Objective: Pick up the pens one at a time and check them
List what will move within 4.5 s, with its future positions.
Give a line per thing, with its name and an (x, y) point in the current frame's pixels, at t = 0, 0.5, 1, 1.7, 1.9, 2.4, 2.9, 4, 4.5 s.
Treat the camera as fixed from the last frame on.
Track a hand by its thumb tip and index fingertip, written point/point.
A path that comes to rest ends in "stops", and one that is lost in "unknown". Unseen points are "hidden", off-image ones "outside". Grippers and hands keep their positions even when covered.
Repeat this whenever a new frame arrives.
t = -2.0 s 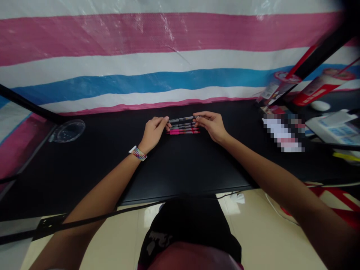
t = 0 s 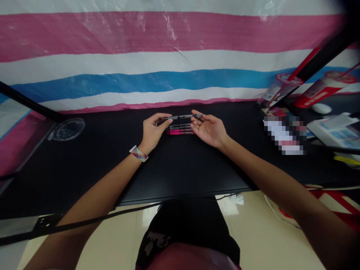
left hand: (172, 120)/(171, 116) (172, 120)/(171, 116) (172, 119)/(171, 116) (173, 120)/(171, 116) (173, 120)/(171, 117) (170, 121)/(172, 119) (169, 124)/(173, 123) (172, 120)/(174, 113) (166, 117)/(167, 115)
right hand: (201, 116)/(192, 113) (204, 113)/(194, 111) (201, 115)/(195, 112) (202, 116)/(196, 113) (202, 113)/(194, 112) (195, 120)/(192, 118) (197, 121)/(190, 122) (198, 121)/(193, 111) (194, 124)/(188, 124)

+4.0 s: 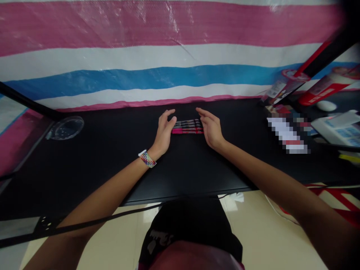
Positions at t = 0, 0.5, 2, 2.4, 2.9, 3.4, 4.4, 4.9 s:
pink pen with clear barrel: (187, 129) (187, 129) (188, 121) (186, 118) (187, 116) (185, 115) (187, 116) (187, 117)
left hand: (174, 117)/(176, 111) (168, 115)/(168, 113) (180, 119)/(179, 126) (175, 114)/(175, 125) (176, 115)/(171, 119) (168, 110)/(166, 126) (174, 117)/(172, 121) (175, 118)/(175, 108)
right hand: (200, 118)/(195, 108) (197, 122)/(190, 122) (195, 122)/(194, 119) (198, 118)/(197, 114) stops

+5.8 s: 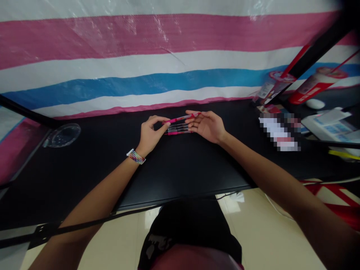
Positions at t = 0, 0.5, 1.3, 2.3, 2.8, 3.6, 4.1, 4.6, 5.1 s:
right hand: (199, 113)/(187, 113) (199, 111)/(186, 111) (199, 112)/(187, 110) (198, 113)/(188, 110) (199, 114)/(188, 112) (199, 111)/(187, 113) (192, 119)/(187, 117) (194, 121)/(187, 121) (196, 121)/(188, 123)

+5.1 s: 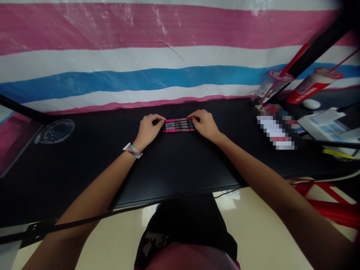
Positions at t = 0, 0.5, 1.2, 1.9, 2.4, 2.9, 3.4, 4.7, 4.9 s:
pink pen with clear barrel: (179, 130) (179, 130) (179, 130) (173, 136) (174, 140) (176, 125) (178, 121) (177, 116) (177, 116)
left hand: (162, 122)/(166, 121) (162, 117)/(164, 115) (164, 119)/(170, 122) (164, 124)/(168, 124) (164, 122)/(168, 123) (174, 125)/(174, 125) (171, 124)/(172, 121) (164, 117)/(163, 121) (165, 119)/(162, 116)
right hand: (194, 119)/(186, 121) (194, 114)/(188, 109) (191, 121)/(185, 113) (181, 133)/(180, 135) (179, 141)/(178, 142) (182, 123)/(183, 123) (188, 119)/(189, 118) (190, 116)/(191, 113) (190, 116)/(191, 113)

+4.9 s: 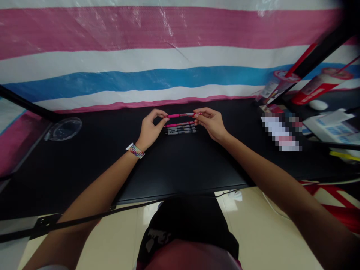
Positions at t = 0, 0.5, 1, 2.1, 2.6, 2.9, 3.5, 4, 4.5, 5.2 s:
left hand: (169, 118)/(166, 115) (162, 114)/(163, 111) (166, 116)/(167, 122) (167, 114)/(165, 105) (170, 119)/(170, 119) (169, 119)/(170, 117) (168, 117)/(168, 114) (170, 117)/(169, 114) (170, 117)/(170, 114) (172, 118)/(172, 116)
right hand: (194, 116)/(194, 113) (200, 113)/(201, 108) (193, 118)/(193, 114) (190, 118)/(191, 115) (191, 118)/(192, 115) (191, 118)/(192, 115) (200, 111)/(186, 109) (198, 111)/(189, 109) (199, 111)/(190, 110) (201, 109)/(192, 110)

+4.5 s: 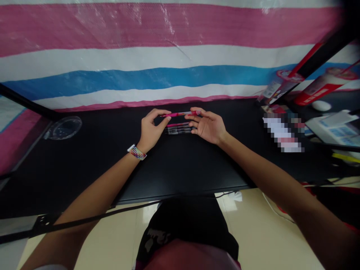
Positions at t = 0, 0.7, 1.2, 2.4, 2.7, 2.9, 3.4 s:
right hand: (200, 111)/(191, 110) (202, 109)/(193, 110) (202, 110)/(194, 110) (203, 107)/(193, 107) (201, 109)/(194, 108) (201, 107)/(190, 108) (192, 118)/(187, 116)

